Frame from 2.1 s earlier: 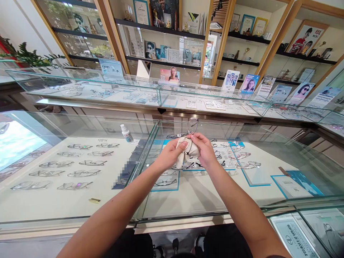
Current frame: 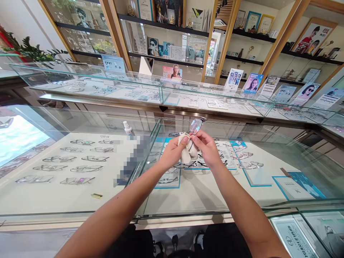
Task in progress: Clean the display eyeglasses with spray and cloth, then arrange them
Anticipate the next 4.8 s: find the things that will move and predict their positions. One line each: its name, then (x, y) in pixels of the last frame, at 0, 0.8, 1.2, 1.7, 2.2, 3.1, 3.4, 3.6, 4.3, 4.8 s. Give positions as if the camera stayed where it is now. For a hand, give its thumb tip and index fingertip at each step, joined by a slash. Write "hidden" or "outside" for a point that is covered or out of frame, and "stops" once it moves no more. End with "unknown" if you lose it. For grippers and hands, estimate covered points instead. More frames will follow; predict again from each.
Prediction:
beige cleaning cloth: (186, 148) (186, 143) (186, 142) (179, 135) (182, 136) (185, 138) (182, 139) (185, 134) (191, 108) (183, 109)
black half-rim eyeglasses: (192, 135) (195, 133) (194, 134) (191, 134) (190, 136) (185, 142) (185, 142) (188, 140) (196, 114) (190, 116)
left hand: (190, 137)/(190, 146) (185, 136)/(187, 142) (186, 136)/(190, 141) (173, 124)/(181, 127) (179, 128)/(187, 133) (187, 136)/(186, 138) (180, 129)/(183, 139) (187, 139)/(187, 135) (196, 114)/(195, 105) (180, 99)/(186, 111)
right hand: (193, 136)/(193, 141) (197, 134)/(196, 137) (196, 134)/(195, 138) (193, 137)/(192, 141) (190, 139)/(189, 143) (182, 145)/(181, 143) (183, 144)/(182, 145) (188, 141)/(186, 145) (197, 113)/(197, 119) (188, 116)/(188, 121)

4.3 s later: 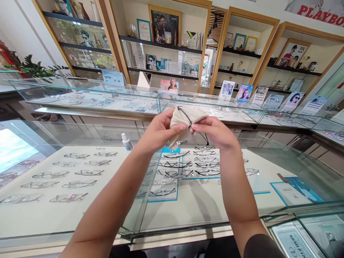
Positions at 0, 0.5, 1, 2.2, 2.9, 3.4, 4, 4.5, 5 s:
beige cleaning cloth: (185, 122) (175, 114) (173, 116) (176, 116) (160, 115) (143, 142) (150, 151) stops
black half-rim eyeglasses: (191, 126) (185, 127) (183, 127) (183, 124) (189, 116) (195, 118) (196, 119) (190, 123) (186, 118)
left hand: (190, 126)/(190, 118) (176, 114)/(182, 123) (179, 114)/(181, 123) (184, 122)/(183, 117) (167, 108)/(168, 120) (158, 134)/(149, 139) (160, 133)/(157, 132) (185, 132)/(181, 107) (184, 125)/(175, 106)
right hand: (191, 125)/(191, 130) (183, 128)/(184, 132) (179, 131)/(180, 133) (181, 124)/(182, 128) (191, 115)/(191, 119) (197, 116)/(198, 121) (198, 118)/(201, 122) (191, 124)/(194, 127) (196, 118)/(193, 121)

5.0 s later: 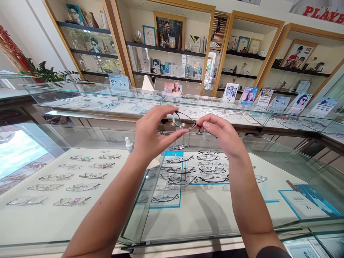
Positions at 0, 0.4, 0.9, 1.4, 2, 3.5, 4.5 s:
black half-rim eyeglasses: (191, 123) (180, 108) (181, 109) (182, 110) stops
left hand: (189, 131)/(180, 111) (172, 116)/(153, 97) (173, 116)/(155, 101) (173, 115)/(158, 99) (175, 115)/(158, 102) stops
right hand: (202, 124)/(199, 127) (198, 121)/(206, 103) (200, 117)/(205, 106) (201, 118)/(206, 108) (201, 118)/(205, 110) stops

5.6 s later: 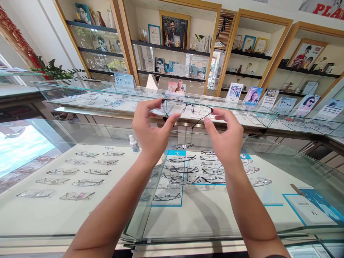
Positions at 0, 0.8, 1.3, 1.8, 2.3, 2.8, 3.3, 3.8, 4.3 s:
right hand: (207, 119)/(211, 112) (207, 120)/(211, 112) (210, 118)/(213, 110) (210, 119)/(211, 110) (210, 119)/(211, 111) (210, 119)/(212, 111) (209, 119)/(211, 110) (216, 115)/(214, 108) (216, 113)/(210, 109)

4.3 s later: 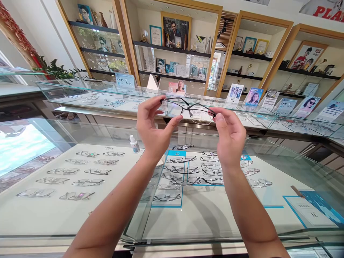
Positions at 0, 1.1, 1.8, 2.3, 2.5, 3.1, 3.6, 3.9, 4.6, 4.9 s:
black half-rim eyeglasses: (188, 110) (189, 112) (198, 119) hidden hidden hidden hidden hidden (181, 155) (183, 154)
left hand: (182, 117)/(163, 99) (184, 117)/(166, 99) (197, 131)/(189, 108) (196, 132)/(189, 110) (196, 132)/(189, 109) (189, 124)/(181, 108) (196, 125)/(194, 129) (190, 125)/(188, 129) (185, 149)/(184, 151) (184, 151)/(183, 152)
right hand: (217, 115)/(211, 110) (217, 116)/(206, 112) (201, 127)/(200, 131) (201, 129)/(200, 133) (199, 129)/(199, 133) (198, 126)/(197, 129) (194, 125)/(190, 124) (197, 127)/(196, 131) (212, 140)/(223, 150) (211, 141)/(222, 151)

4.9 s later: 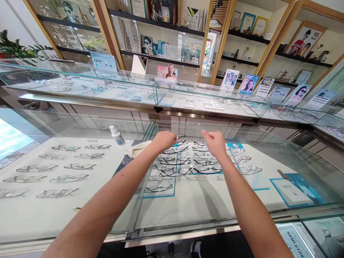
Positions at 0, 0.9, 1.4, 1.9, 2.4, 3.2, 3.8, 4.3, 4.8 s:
thin dark-framed eyeglasses: (180, 138) (179, 131) (196, 129) (196, 130) (191, 128) (191, 128) (190, 125) (181, 115) (194, 128)
left hand: (175, 141)/(174, 142) (176, 134)/(180, 134) (191, 133)/(198, 128) (197, 131)/(194, 131) (191, 129)/(187, 131) (191, 131)/(187, 133) (192, 126)/(187, 129) (182, 114)/(177, 118) (197, 130)/(192, 132)
right hand: (203, 131)/(214, 141) (198, 134)/(210, 143) (197, 131)/(197, 135) (197, 132)/(198, 137) (206, 130)/(205, 133) (203, 132)/(201, 136) (206, 128)/(205, 127) (206, 128)/(207, 130) (193, 137)/(194, 127)

